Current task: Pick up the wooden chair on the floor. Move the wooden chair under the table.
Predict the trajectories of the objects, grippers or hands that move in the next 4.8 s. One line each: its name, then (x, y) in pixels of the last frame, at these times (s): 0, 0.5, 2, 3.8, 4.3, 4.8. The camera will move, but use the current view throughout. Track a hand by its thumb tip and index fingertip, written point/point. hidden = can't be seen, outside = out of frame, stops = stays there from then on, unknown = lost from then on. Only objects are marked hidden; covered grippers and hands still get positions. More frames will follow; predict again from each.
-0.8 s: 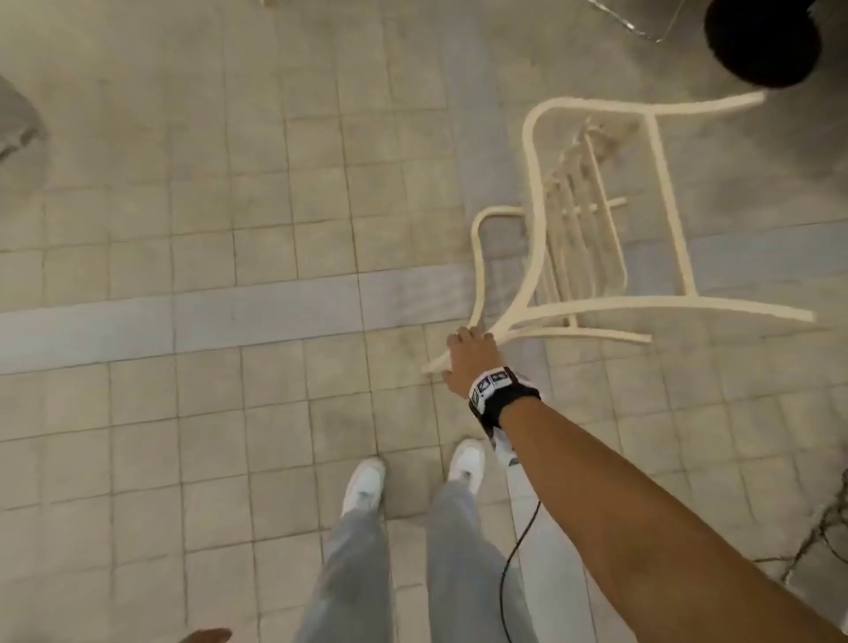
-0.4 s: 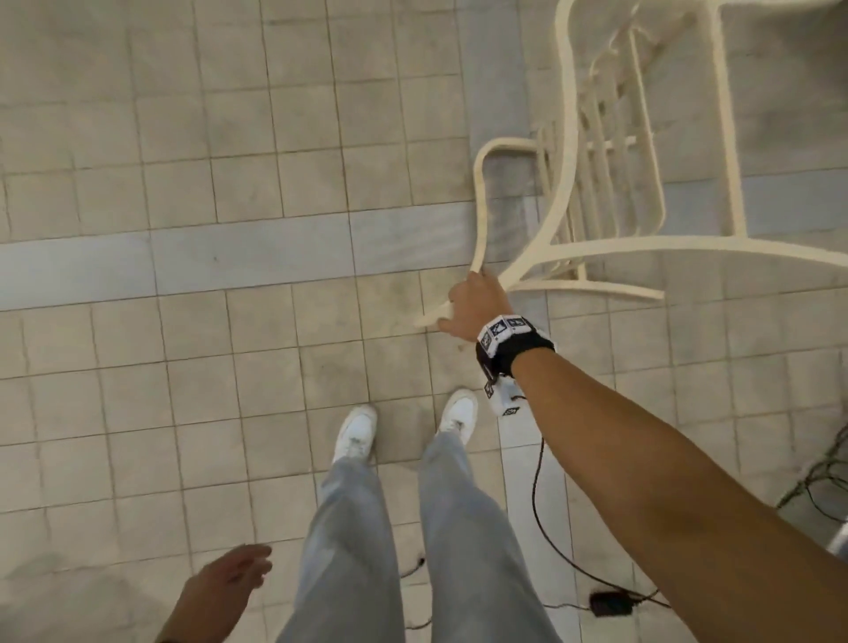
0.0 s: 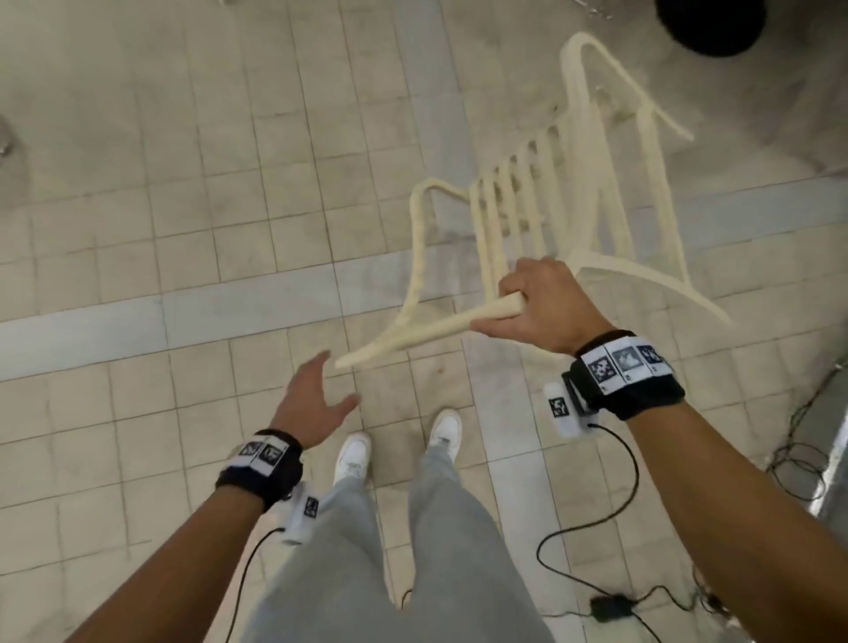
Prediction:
light wooden slatted armchair: (530, 225) (592, 274) (724, 271) outside outside outside
left hand: (360, 394)/(330, 357) (404, 343)/(407, 330) (640, 329)/(606, 307) unknown
right hand: (474, 326)/(500, 309) (619, 395)/(644, 385) (663, 346)/(673, 359) (837, 38)/(827, 89) outside outside

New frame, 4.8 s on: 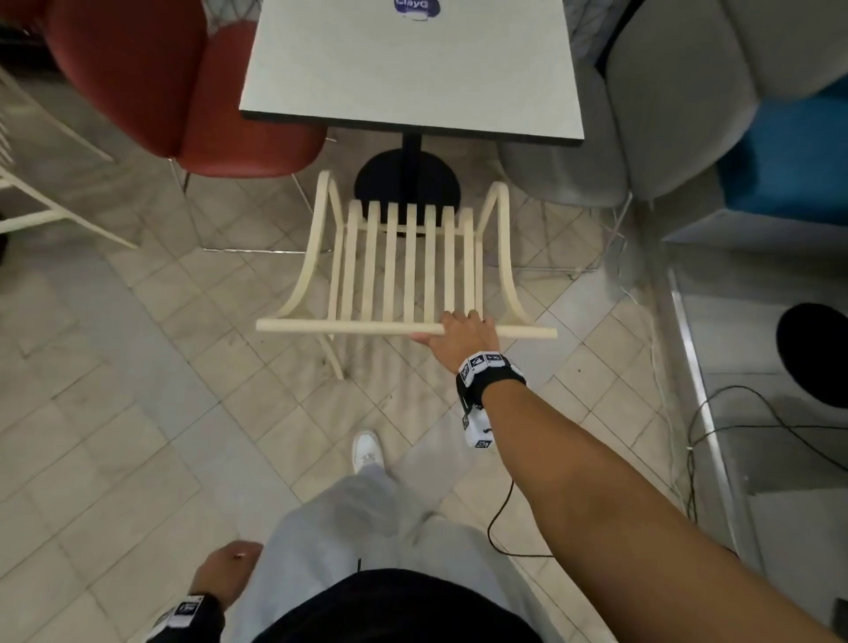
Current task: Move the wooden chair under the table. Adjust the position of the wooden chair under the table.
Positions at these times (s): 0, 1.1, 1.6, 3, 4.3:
light wooden slatted armchair: (408, 268) (411, 217) (423, 179) (405, 187) (416, 191)
left hand: (259, 553)/(265, 554) (357, 289)/(338, 282) (367, 232)/(342, 221) (356, 246)/(330, 247) (367, 251)/(343, 255)
right hand: (413, 331)/(446, 329) (455, 287)/(476, 292) (468, 234)/(474, 235) (466, 248)/(480, 249) (485, 255)/(498, 252)

